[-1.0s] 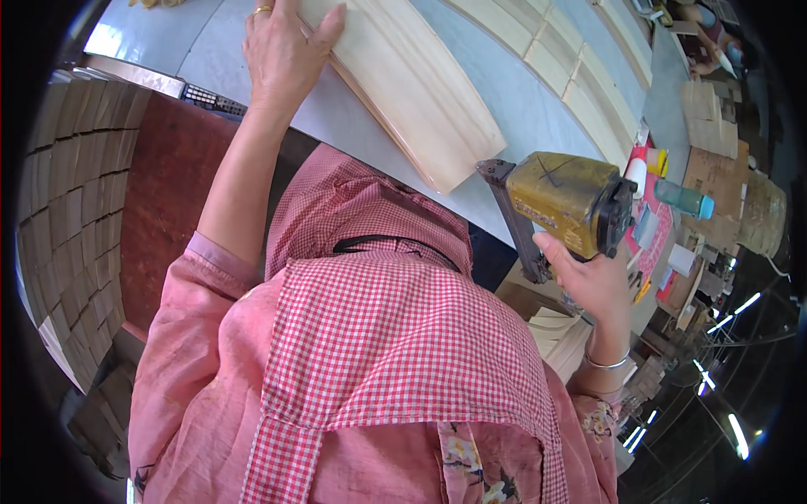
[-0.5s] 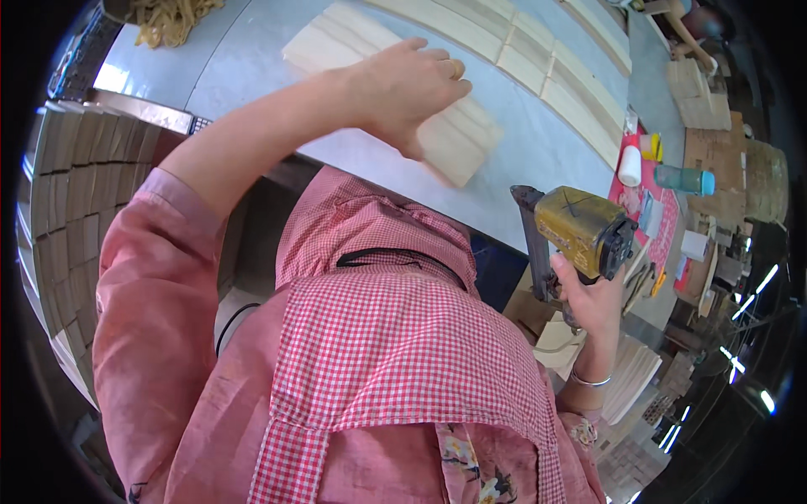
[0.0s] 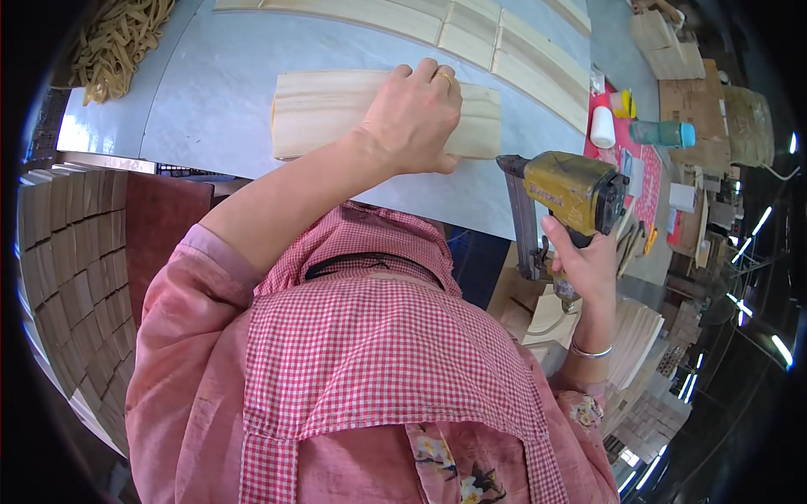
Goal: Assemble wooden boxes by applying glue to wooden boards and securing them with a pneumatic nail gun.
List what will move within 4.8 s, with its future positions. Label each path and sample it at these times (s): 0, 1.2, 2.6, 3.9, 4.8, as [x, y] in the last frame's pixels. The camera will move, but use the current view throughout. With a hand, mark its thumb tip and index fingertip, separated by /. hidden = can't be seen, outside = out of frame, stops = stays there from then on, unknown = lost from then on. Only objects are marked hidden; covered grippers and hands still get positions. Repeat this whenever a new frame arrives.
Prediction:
pale wooden box: [385, 116] [429, 127] [407, 124] [386, 118] [397, 123]
yellow pneumatic nail gun: [567, 198] [543, 204] [458, 209] [436, 152] [497, 148]
left hand: [445, 143]/[445, 88] [424, 154]/[432, 95] [355, 179]/[332, 83] [343, 198]/[353, 188] [345, 200]/[351, 186]
right hand: [550, 220]/[555, 216] [525, 228]/[533, 211] [435, 254]/[455, 218] [421, 206]/[452, 165] [482, 190]/[508, 166]

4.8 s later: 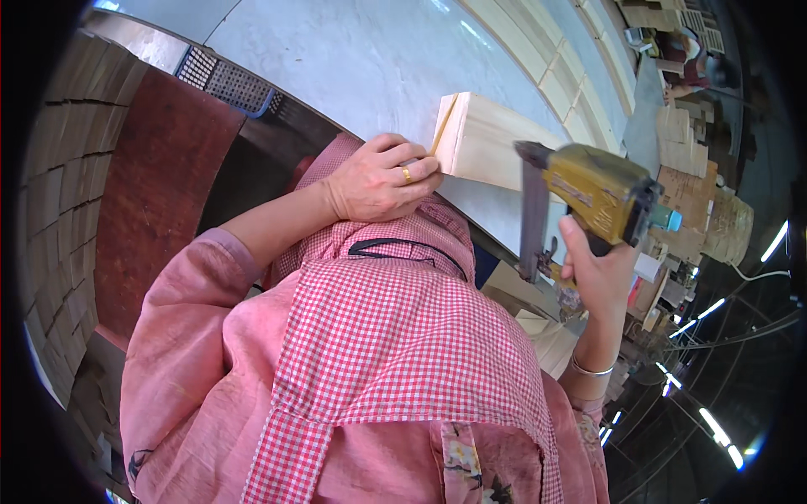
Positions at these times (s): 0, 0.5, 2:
pale wooden box: [502, 141] [519, 151] [495, 139]
yellow pneumatic nail gun: [590, 202] [604, 278] [585, 275]
left hand: [421, 187]/[436, 177] [430, 102]/[435, 79] [404, 76]/[416, 64]
right hand: [565, 226]/[581, 213] [592, 277]/[596, 283] [552, 167]/[550, 164]

